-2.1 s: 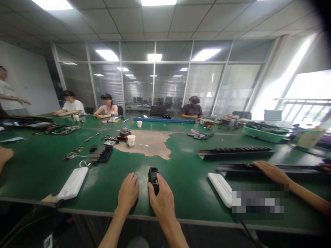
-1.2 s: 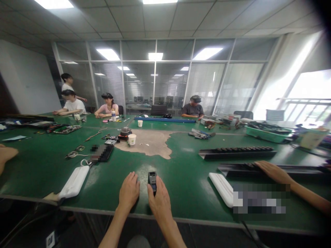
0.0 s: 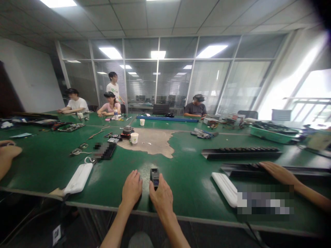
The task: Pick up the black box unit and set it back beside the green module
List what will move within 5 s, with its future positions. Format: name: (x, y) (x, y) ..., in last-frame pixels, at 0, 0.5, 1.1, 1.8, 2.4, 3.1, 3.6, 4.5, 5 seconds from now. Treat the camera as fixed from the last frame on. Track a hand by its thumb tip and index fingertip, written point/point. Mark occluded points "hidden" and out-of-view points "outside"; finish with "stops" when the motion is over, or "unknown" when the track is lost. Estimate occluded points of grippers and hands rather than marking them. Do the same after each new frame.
black box casing: (155, 178) (162, 169) (168, 179) (167, 179) (169, 180) (169, 181) (158, 173) (155, 179) (155, 179)
right hand: (154, 182)/(161, 175) (160, 171)/(168, 164) (167, 181)/(173, 174) (167, 183)/(171, 174) (168, 183)/(175, 174) (168, 185)/(174, 176) (156, 176)/(163, 166) (152, 183)/(160, 174) (151, 183)/(161, 174)

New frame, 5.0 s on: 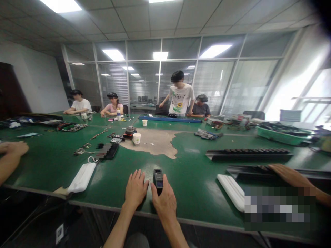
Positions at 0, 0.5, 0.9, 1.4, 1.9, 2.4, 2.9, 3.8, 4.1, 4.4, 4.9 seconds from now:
black box casing: (158, 180) (158, 180) (159, 174) (171, 178) (171, 180) (172, 181) (172, 181) (158, 178) stops
right hand: (154, 184)/(164, 175) (154, 183)/(165, 175) (156, 177)/(166, 169) (170, 182)/(177, 174) (169, 184)/(179, 176) (170, 184)/(178, 176) (171, 183)/(178, 176) (156, 182)/(163, 174) (154, 183)/(165, 175) stops

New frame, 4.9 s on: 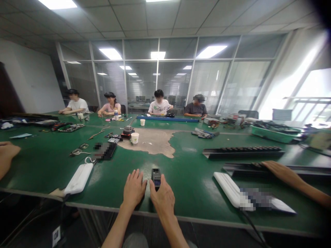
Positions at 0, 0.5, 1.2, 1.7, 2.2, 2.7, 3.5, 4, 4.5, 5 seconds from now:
black box casing: (156, 178) (168, 168) (171, 178) (171, 179) (172, 179) (162, 173) (157, 179) stops
right hand: (154, 181)/(163, 175) (166, 170)/(175, 164) (169, 181)/(178, 175) (169, 183)/(179, 174) (171, 184)/(177, 176) (161, 175)/(168, 167) (155, 183)/(162, 175) (153, 180)/(162, 173) stops

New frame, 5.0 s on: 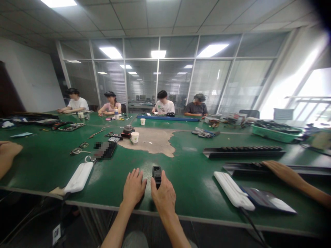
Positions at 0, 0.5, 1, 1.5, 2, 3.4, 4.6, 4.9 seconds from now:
black box casing: (157, 176) (169, 172) (171, 178) (171, 179) (173, 178) (158, 179) (158, 179) (164, 169)
right hand: (155, 179)/(163, 172) (168, 173)/(176, 167) (170, 180)/(177, 173) (168, 183)/(177, 172) (172, 180)/(179, 173) (152, 183)/(164, 173) (153, 181)/(164, 174) (161, 172)/(171, 163)

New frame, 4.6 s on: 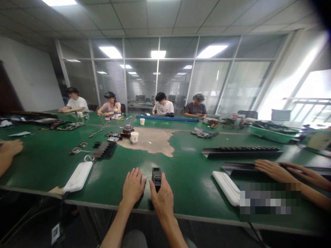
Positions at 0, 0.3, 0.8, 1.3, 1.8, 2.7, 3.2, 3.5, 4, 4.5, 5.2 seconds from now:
black box casing: (157, 178) (163, 168) (171, 177) (169, 179) (170, 179) (160, 175) (157, 176) (157, 179) (158, 179) (157, 177) (170, 178)
right hand: (152, 181)/(163, 173) (160, 171)/(170, 163) (170, 180)/(178, 172) (167, 183)/(175, 174) (169, 184)/(176, 175) (159, 177)/(166, 168) (155, 179)/(163, 169) (155, 184)/(163, 175) (154, 183)/(163, 175) (154, 180)/(163, 173) (169, 180)/(177, 173)

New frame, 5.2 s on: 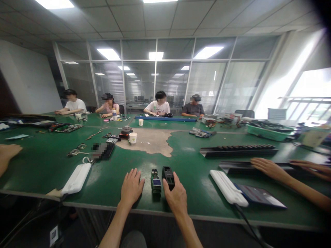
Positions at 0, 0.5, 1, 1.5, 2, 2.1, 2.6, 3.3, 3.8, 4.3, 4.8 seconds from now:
black box casing: (168, 177) (168, 178) (167, 178) (164, 172) (155, 174) (155, 175) (155, 176) (154, 173) (154, 177) stops
right hand: (166, 180)/(174, 173) (165, 183)/(174, 174) (166, 183)/(174, 175) (162, 175)/(170, 167) (154, 177)/(161, 169) (153, 178)/(161, 170) (153, 180)/(161, 171) (152, 176)/(157, 168) (151, 182)/(160, 172) stops

